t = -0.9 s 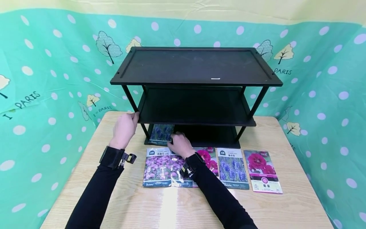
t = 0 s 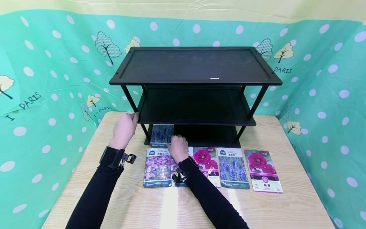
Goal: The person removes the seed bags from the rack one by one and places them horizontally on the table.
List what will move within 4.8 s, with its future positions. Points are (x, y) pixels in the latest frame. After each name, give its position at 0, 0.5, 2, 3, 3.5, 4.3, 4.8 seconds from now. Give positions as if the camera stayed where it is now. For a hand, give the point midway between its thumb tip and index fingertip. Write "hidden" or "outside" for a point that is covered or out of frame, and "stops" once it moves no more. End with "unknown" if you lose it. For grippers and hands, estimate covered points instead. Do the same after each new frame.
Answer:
lavender seed packet: (162, 133) (161, 135) (164, 137) (162, 145) (151, 158) (136, 166) (135, 166)
right hand: (169, 146) (170, 147) (172, 146) (171, 158) (158, 170) (143, 181) (149, 169)

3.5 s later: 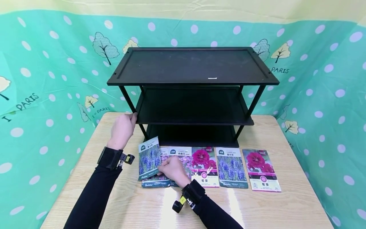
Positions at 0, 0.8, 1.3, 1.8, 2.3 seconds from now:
lavender seed packet: (150, 158) (134, 166) stops
right hand: (157, 170) (142, 182) (148, 169) (165, 158) (175, 160)

